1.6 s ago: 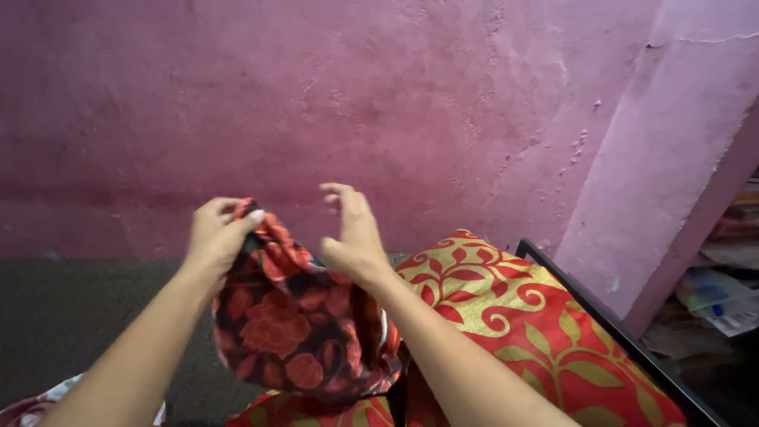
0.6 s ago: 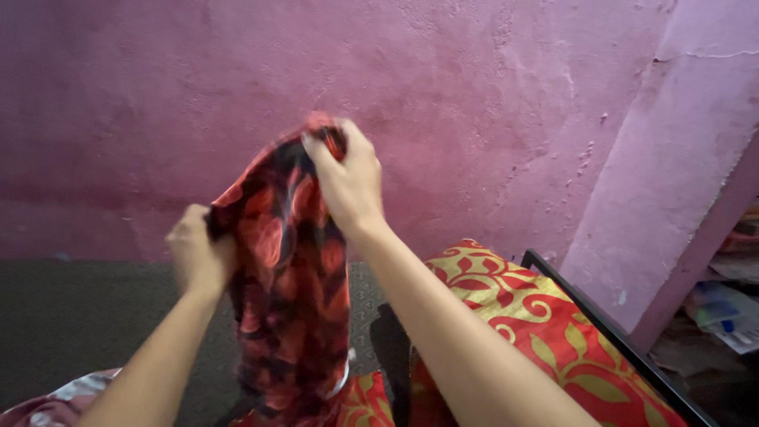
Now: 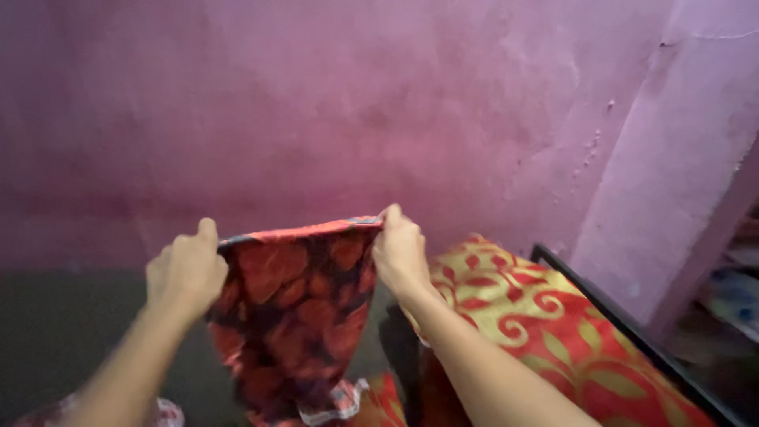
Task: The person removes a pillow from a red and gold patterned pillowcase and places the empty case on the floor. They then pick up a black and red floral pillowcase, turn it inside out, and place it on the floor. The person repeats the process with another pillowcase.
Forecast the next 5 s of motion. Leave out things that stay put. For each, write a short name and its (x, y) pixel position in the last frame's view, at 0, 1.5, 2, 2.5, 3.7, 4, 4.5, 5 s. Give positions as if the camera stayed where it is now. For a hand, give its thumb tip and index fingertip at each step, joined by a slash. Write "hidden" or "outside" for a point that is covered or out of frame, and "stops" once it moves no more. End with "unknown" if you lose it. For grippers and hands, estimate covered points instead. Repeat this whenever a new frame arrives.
black and red floral pillowcase: (294, 311) (320, 340) (320, 348) (324, 330) (336, 390) (325, 360) (347, 362) (340, 352)
left hand: (212, 253)/(206, 238) (298, 398)/(294, 388) (305, 327)/(304, 322) (320, 249)/(313, 237) (319, 364)/(321, 358) (317, 422)/(316, 415) (325, 419)/(324, 404) outside
right hand: (390, 233)/(386, 219) (371, 373)/(360, 369) (346, 363)/(335, 356) (329, 260)/(318, 259) (360, 354)/(355, 348) (354, 356)/(347, 346) (363, 353)/(364, 354) (355, 348)/(354, 348)

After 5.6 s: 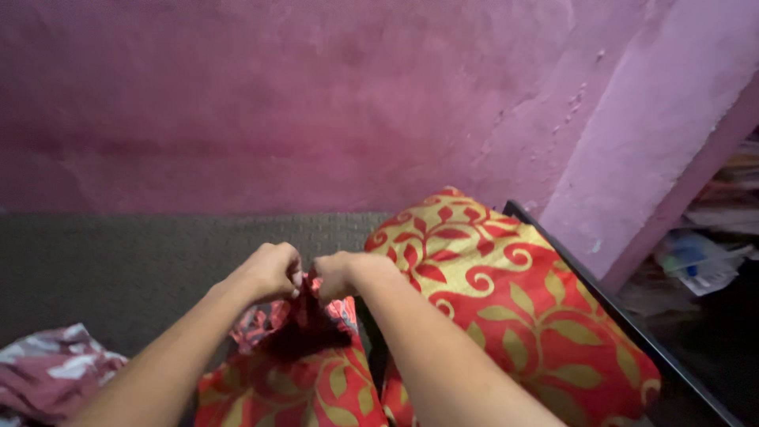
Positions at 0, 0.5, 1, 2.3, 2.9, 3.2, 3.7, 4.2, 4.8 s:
black and red floral pillowcase: (296, 323) (275, 284) (256, 248) (250, 270) (251, 261) (261, 268) (262, 268) (255, 266) (256, 272)
left hand: (294, 294)/(294, 283) (248, 145)/(242, 148) (261, 120)/(243, 121) (220, 141)/(210, 124) (217, 128)/(225, 124) (253, 162)/(246, 139) (241, 145)/(248, 171) (240, 159)/(245, 151) (233, 159)/(244, 152)
right hand: (326, 302)/(316, 277) (256, 187)/(268, 162) (264, 120)/(243, 129) (250, 142)/(222, 127) (247, 118)/(246, 113) (262, 121)/(263, 122) (255, 124)/(262, 129) (236, 128)/(249, 138) (238, 136)/(257, 136)

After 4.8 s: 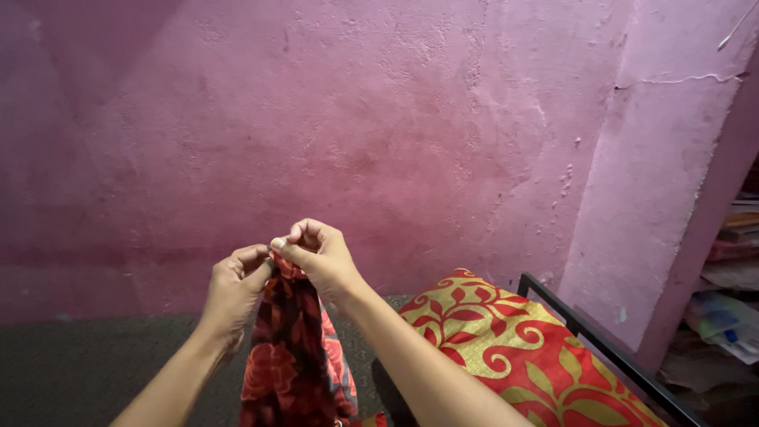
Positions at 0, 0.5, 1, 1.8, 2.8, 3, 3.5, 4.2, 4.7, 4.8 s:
black and red floral pillowcase: (293, 353) (286, 364) (288, 349) (273, 421) (262, 398) (268, 391) (261, 409) (284, 405) (266, 393) (266, 393)
left hand: (275, 259)/(282, 252) (272, 255)/(277, 258) (264, 245)/(269, 248) (277, 343)/(264, 336) (239, 272)/(238, 278) (235, 278)/(237, 287) (259, 267)/(252, 273) (325, 275)/(290, 288) (268, 248)/(255, 274) (263, 245)/(252, 276)
right hand: (280, 242)/(293, 241) (278, 253)/(283, 241) (336, 364)/(335, 364) (274, 370)/(291, 346) (259, 356)/(278, 310) (290, 352)/(306, 306) (251, 326)/(247, 292) (309, 361)/(305, 338) (264, 273)/(257, 275) (250, 284)/(252, 293)

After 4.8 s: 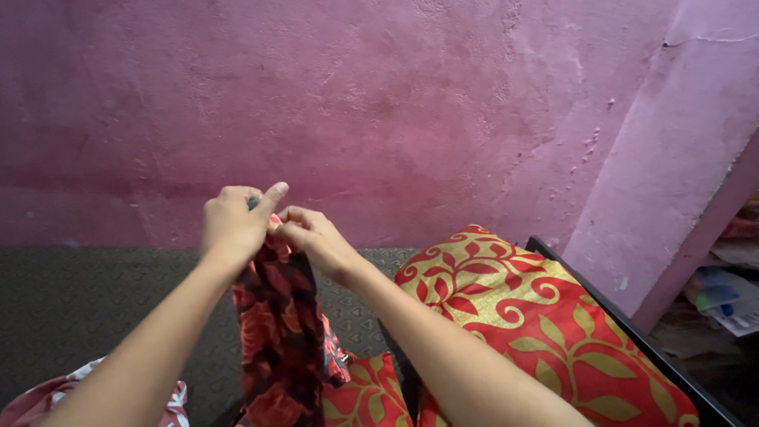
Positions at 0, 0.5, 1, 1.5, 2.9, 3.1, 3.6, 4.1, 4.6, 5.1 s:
black and red floral pillowcase: (282, 332) (309, 302) (319, 350) (313, 350) (320, 228) (299, 230) (289, 258) (300, 296) (297, 263) (328, 264)
left hand: (284, 185)/(270, 217) (332, 155)/(294, 198) (256, 278)/(266, 271) (311, 241)/(299, 231) (251, 270)/(246, 256) (211, 254)/(198, 243) (139, 248)/(135, 236) (276, 150)/(276, 146) (253, 110)/(212, 117) (285, 104)/(289, 118)
right hand: (269, 224)/(270, 234) (361, 309)/(356, 329) (407, 285)/(398, 269) (298, 270)/(292, 251) (393, 67)/(382, 74) (408, 64)/(391, 62) (432, 121)/(426, 110) (334, 95)/(331, 66) (296, 162)/(293, 134) (298, 112)/(287, 89)

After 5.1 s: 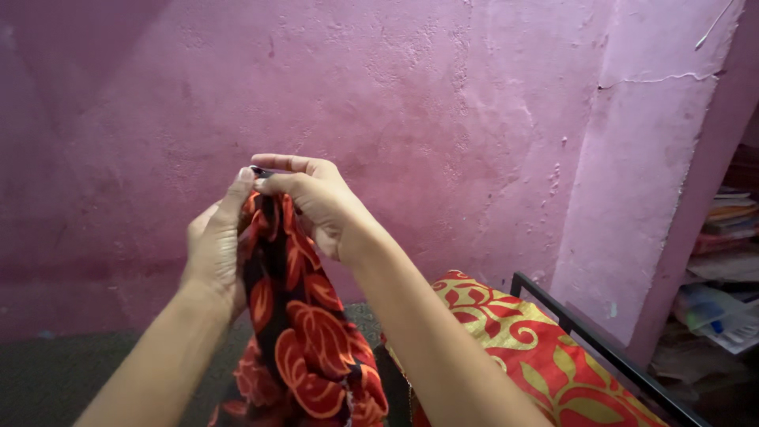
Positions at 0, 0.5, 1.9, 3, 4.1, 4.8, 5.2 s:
black and red floral pillowcase: (302, 320) (286, 277) (302, 325) outside (284, 418) (272, 360) (321, 426)
left hand: (248, 177)/(257, 187) (179, 253)/(169, 238) (265, 274)/(244, 260) (155, 330)/(144, 334) (173, 390)/(193, 396) (140, 319)/(149, 306) (175, 400)/(180, 395)
right hand: (262, 182)/(252, 162) (323, 131)/(324, 107) (317, 214)/(304, 208) (416, 331)/(418, 325) (394, 392)/(402, 400) (375, 328)/(360, 320) (411, 377)/(402, 371)

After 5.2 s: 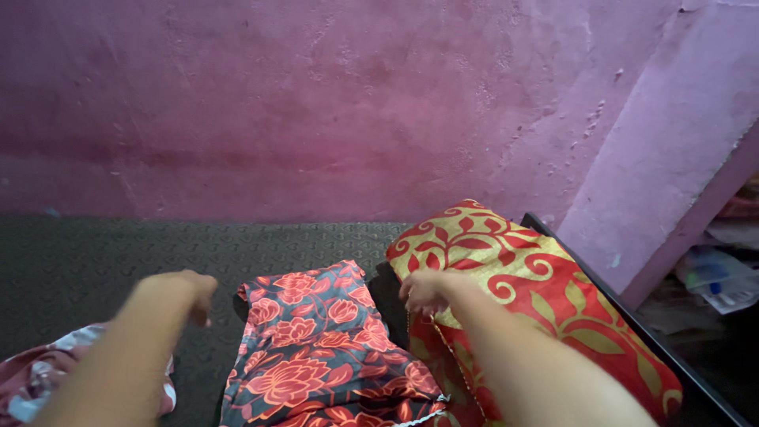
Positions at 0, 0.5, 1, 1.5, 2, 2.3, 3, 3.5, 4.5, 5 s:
black and red floral pillowcase: (318, 350) (318, 350) (332, 340) (322, 341) (321, 344) (324, 265) (173, 293) (96, 341) stops
left hand: (178, 305)/(183, 302) (327, 297)/(328, 292) (344, 337)/(346, 328) (339, 376)/(325, 347) (327, 317)/(320, 311) (307, 166)/(313, 177) (155, 245)/(151, 243) (159, 270)/(89, 275) (269, 352)/(254, 353) (296, 357)/(275, 368)
right hand: (412, 310)/(404, 303) (388, 333)/(371, 323) (373, 352)/(357, 339) (367, 351)/(352, 343) (375, 338)/(362, 320) (341, 282)/(331, 259) (235, 266)/(238, 239) (284, 314)/(270, 297) (324, 347)/(319, 340) (327, 351)/(321, 340)

